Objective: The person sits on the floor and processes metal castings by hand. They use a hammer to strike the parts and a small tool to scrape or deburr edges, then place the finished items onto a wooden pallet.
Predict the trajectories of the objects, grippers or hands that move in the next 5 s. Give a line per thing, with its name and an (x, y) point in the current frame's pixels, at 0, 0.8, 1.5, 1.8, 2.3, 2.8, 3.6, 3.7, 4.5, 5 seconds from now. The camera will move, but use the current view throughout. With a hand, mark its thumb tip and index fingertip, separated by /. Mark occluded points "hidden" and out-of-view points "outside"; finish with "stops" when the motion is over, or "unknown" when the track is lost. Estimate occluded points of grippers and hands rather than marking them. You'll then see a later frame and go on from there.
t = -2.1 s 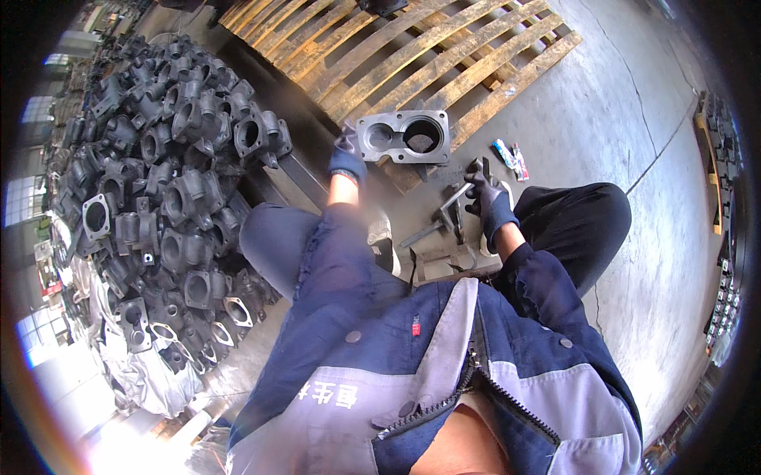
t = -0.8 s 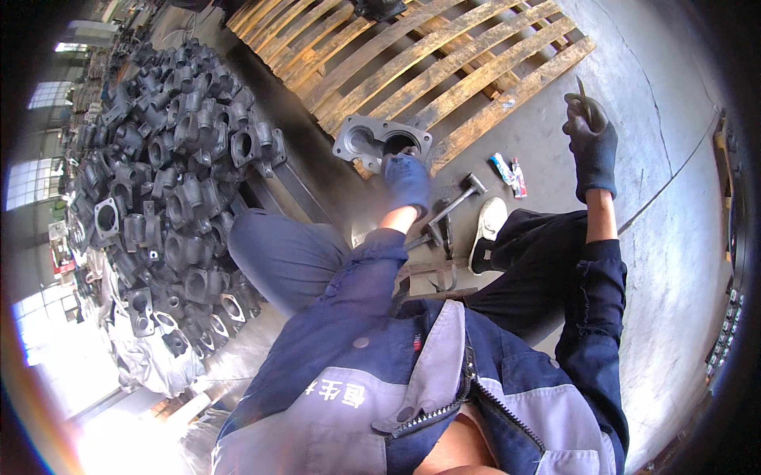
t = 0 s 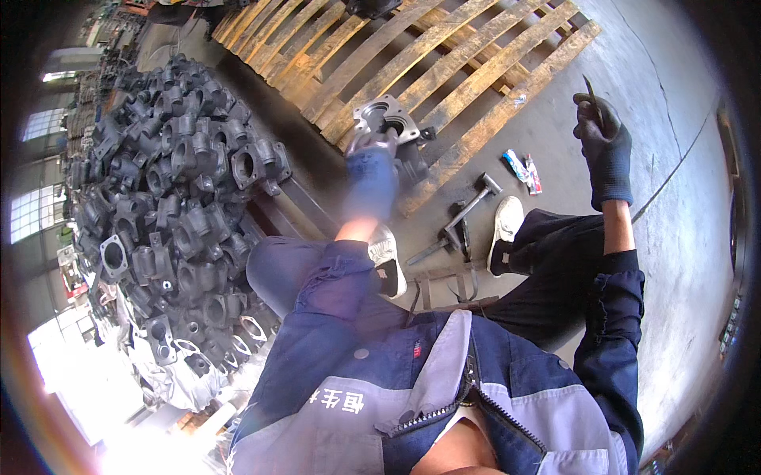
dark metal flanged casting: (390, 137) (400, 144) (371, 175) (359, 186) (378, 174) (392, 170) (402, 166) (404, 166) (413, 159) (414, 150)
small flat scraping tool: (593, 102) (590, 97) (461, 182) (448, 178) (445, 176) (428, 165) (473, 146) (445, 146) hidden hidden
left hand: (392, 148)/(388, 128) (396, 127)/(388, 127) (347, 191)/(364, 187) (344, 208)/(357, 206) (349, 190)/(370, 178) (358, 178)/(382, 167) (360, 168)/(382, 162) (363, 161)/(388, 157) (381, 145)/(385, 147) (375, 133)/(380, 141)
right hand: (582, 109)/(578, 102) (581, 105)/(577, 97) (447, 189)/(441, 186) (439, 187)/(433, 181) (429, 184)/(426, 177) (404, 177)/(418, 173) (450, 157)/(458, 140) (435, 161)/(438, 140) (481, 201)/(481, 212) (473, 207)/(482, 217)

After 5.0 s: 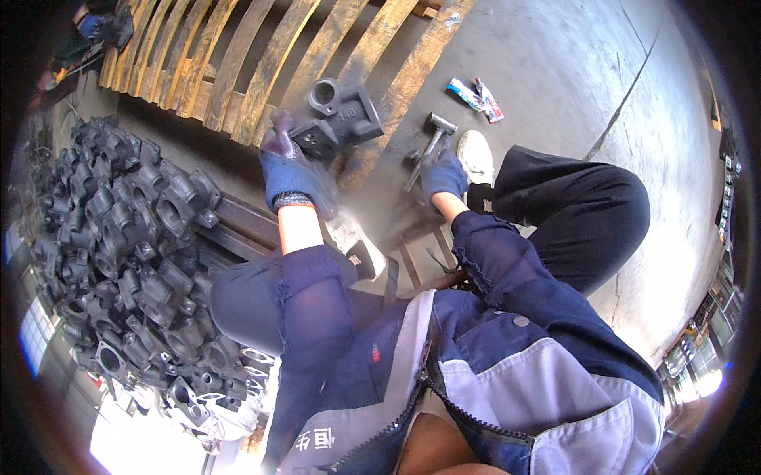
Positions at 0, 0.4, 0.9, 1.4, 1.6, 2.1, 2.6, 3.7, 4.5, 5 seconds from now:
dark metal flanged casting: (338, 119) (343, 113) (342, 103) (352, 101) (347, 103) (350, 101) (349, 98) (340, 105) (193, 27) (193, 27)
metal hammer: (430, 145) (439, 136) (421, 104) (378, 95) (358, 102) (361, 109) (355, 110) (481, 18) (456, 126) (444, 116)
left hand: (284, 119)/(295, 122) (296, 108)/(303, 120) (296, 94)/(307, 111) (306, 91)/(314, 104) (303, 92)/(311, 105) (303, 89)/(311, 103) (297, 88)/(310, 104) (291, 90)/(303, 93) (195, 210)/(195, 208) (328, 317)/(330, 312)
right hand: (428, 154)/(442, 160) (426, 151)/(429, 153) (441, 123)/(416, 139) (405, 121)/(394, 131) (395, 120)/(387, 131) (399, 117)/(394, 133) (388, 118)/(390, 133) (516, 55)/(489, 95) (456, 150)/(457, 157) (458, 131)/(461, 127)

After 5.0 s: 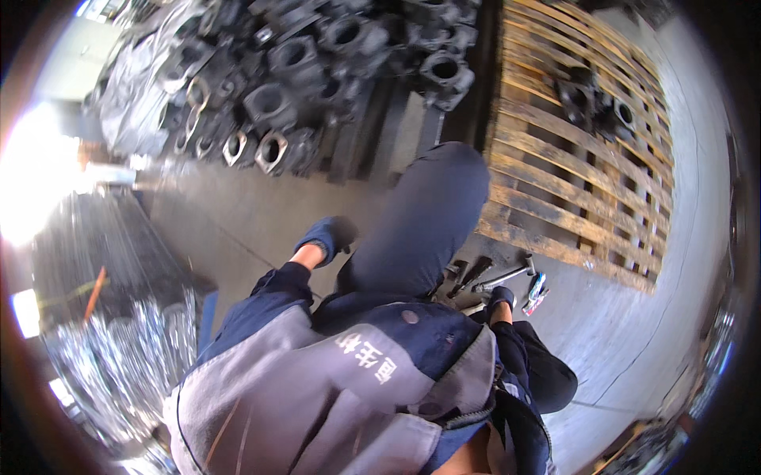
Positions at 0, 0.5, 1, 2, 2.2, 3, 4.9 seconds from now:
dark metal flanged casting: (302, 152) (302, 152) (300, 137) (314, 195) (326, 211) (546, 180) (643, 213)
left hand: (362, 226)/(361, 225) (293, 135)/(282, 134) (317, 133)/(301, 129) (320, 180)/(315, 178) (328, 197)/(323, 196) (545, 192)/(541, 177) (628, 172)/(630, 157)
right hand: (496, 288)/(498, 289) (619, 293)/(607, 292) (651, 304)/(640, 294) (645, 301)/(631, 292) (643, 294)/(634, 285) (648, 264)/(634, 260) (653, 260)/(651, 257)

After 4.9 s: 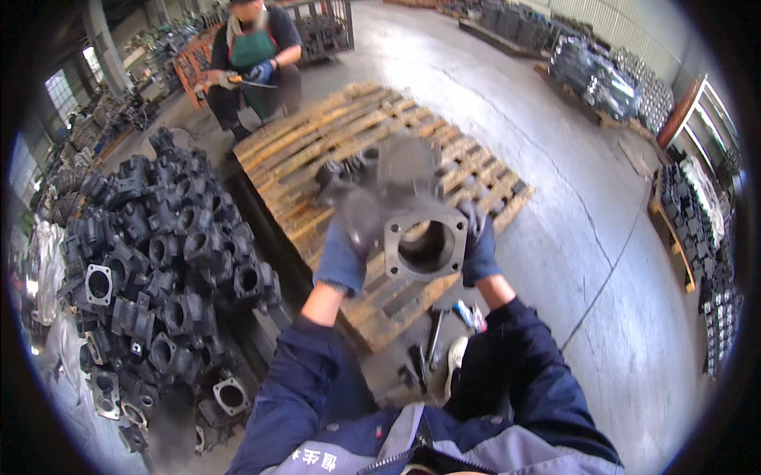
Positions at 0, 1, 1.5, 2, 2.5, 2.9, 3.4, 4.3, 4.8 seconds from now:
dark metal flanged casting: (414, 214) (419, 249) (415, 257) (417, 257) (407, 289) (382, 335) (361, 338) (376, 339) (394, 322)
left hand: (373, 216)/(367, 203) (373, 241)/(376, 239) (380, 246)/(375, 234) (376, 242)/(379, 234) (371, 272)/(374, 276) (368, 307)/(360, 316) (344, 310)/(325, 314) (372, 307)/(366, 316) (368, 294)/(368, 318)
right hand: (458, 218)/(459, 215) (456, 235)/(456, 247) (451, 245)/(450, 258) (453, 249)/(448, 263) (433, 289)/(428, 296) (403, 339)/(397, 350) (394, 345)/(388, 362) (392, 353)/(382, 356) (427, 322)/(412, 325)

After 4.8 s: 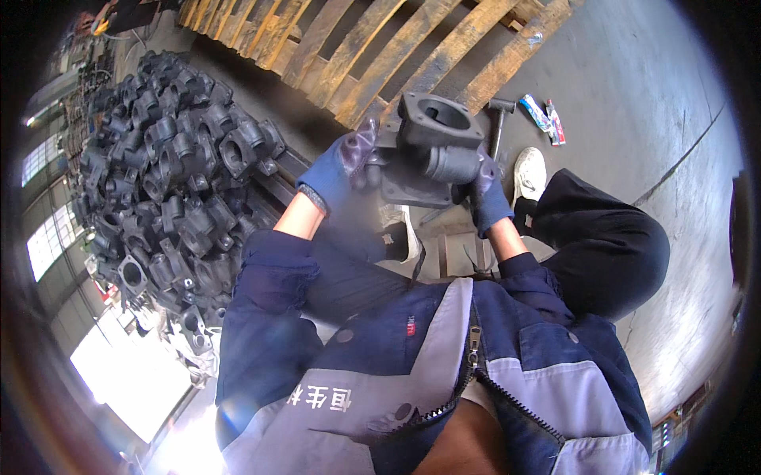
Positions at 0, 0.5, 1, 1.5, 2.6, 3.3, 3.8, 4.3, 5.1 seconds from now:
dark metal flanged casting: (426, 150) (423, 145) (374, 152) (378, 158) (390, 155) (399, 160) (398, 146) (403, 136) (399, 127)
left hand: (374, 121)/(386, 150) (353, 116)/(375, 151) (334, 122)/(359, 128) (340, 136)/(366, 145) unknown
right hand: (476, 144)/(456, 146) (472, 146)/(454, 158) (390, 195)/(416, 160) (382, 199)/(415, 178) (387, 188)/(415, 174) (446, 145)/(443, 160) (444, 136)/(437, 149) (474, 146)/(461, 152) (474, 158)/(466, 158)

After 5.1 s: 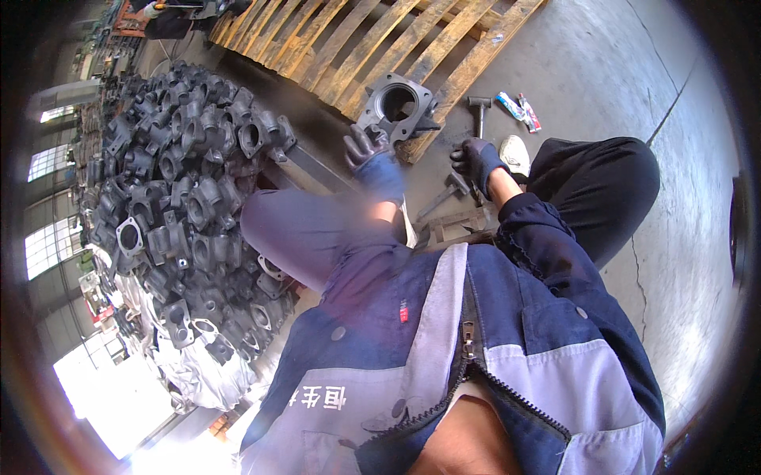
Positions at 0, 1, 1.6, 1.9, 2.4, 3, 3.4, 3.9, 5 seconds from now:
dark metal flanged casting: (396, 113) (385, 124) (399, 124) (405, 125) (419, 114) (428, 118) (418, 115) stops
metal hammer: (479, 118) (479, 118) (484, 113) (488, 118) (403, 84) (417, 81) (419, 79) (417, 97) (418, 93)
left hand: (386, 144)/(375, 129) (396, 132)/(388, 118) (376, 141)/(379, 133) (390, 145)/(391, 147) (401, 130)/(399, 125) (382, 130)/(396, 124) (396, 132)/(397, 129) (399, 134)/(398, 137) (393, 132)/(398, 133)
right hand: (462, 143)/(455, 145) (482, 171)/(485, 175) (481, 137)/(487, 141) (486, 138)/(488, 147) (438, 104)/(433, 127) (449, 104)/(446, 124) (447, 103)/(447, 112) (446, 116)/(455, 126) (444, 118)/(448, 130)

